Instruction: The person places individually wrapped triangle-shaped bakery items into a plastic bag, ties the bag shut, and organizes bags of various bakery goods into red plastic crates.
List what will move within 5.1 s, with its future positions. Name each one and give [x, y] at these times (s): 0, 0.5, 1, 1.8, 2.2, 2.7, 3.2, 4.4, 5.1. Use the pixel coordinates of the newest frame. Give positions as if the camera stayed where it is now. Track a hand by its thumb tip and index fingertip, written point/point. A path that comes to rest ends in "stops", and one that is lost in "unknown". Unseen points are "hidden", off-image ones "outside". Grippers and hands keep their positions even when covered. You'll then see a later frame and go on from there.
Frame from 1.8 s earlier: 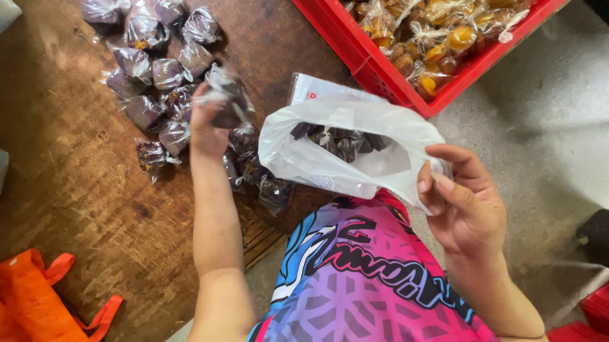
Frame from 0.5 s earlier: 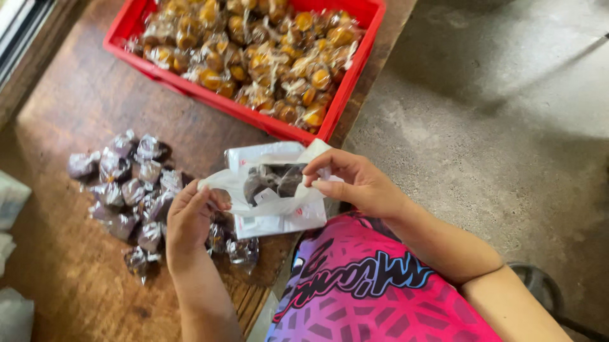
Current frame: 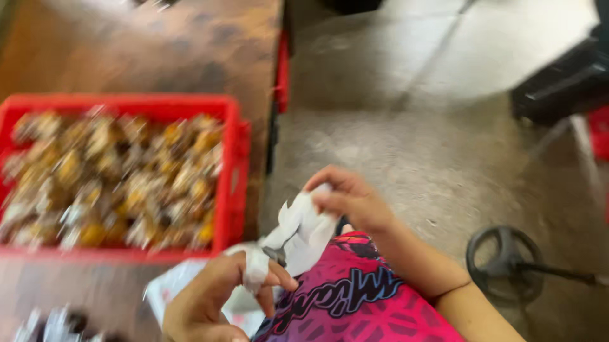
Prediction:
white plastic bag: [300, 231] [364, 83] outside outside outside outside outside outside outside
left hand: [241, 327]/[278, 267] [316, 89]/[326, 89] outside unknown
right hand: [320, 196]/[312, 188] [377, 107]/[370, 103] outside outside outside outside outside outside outside

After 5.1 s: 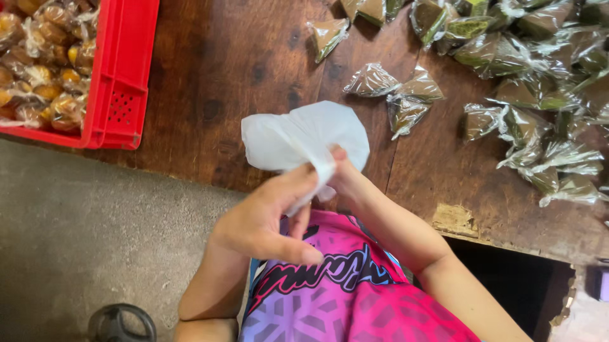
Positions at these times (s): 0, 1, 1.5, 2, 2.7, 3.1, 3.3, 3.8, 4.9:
white plastic bag: [306, 141] [301, 126] [317, 122] [296, 144] [303, 136] [327, 153] [362, 190] outside hidden
wrapped green triangle cake: [327, 36] [324, 49] [417, 25] [429, 69] hidden hidden hidden hidden hidden
left hand: [308, 249]/[327, 153] [242, 169]/[246, 124] [284, 143]/[273, 94] [250, 168]/[255, 115] [204, 200]/[283, 148] [272, 249]/[339, 198] [311, 300]/[372, 225] [465, 293]/[465, 264] [491, 109]/[520, 91]
right hand: [289, 159]/[282, 136] [334, 60]/[330, 42] [420, 30]/outside [424, 78]/[436, 70] [335, 147]/[352, 127] [403, 190]/[414, 182] [442, 240]/[447, 230] outside unknown

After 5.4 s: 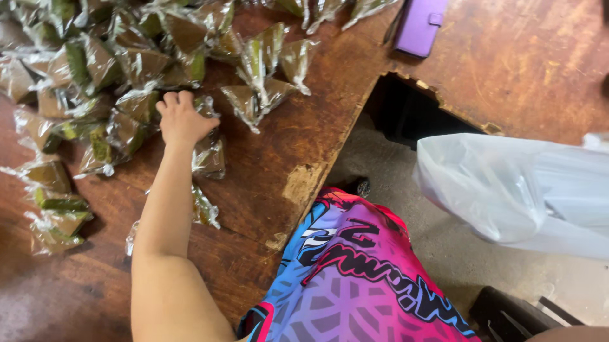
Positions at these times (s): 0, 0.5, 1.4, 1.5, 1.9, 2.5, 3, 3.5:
white plastic bag: hidden outside outside outside [587, 125] [577, 126] outside outside
wrapped green triangle cake: [201, 110] [167, 114] outside outside outside outside outside outside
left hand: [217, 126]/[191, 98] [189, 106]/[159, 111] outside [603, 17]/outside outside outside outside outside

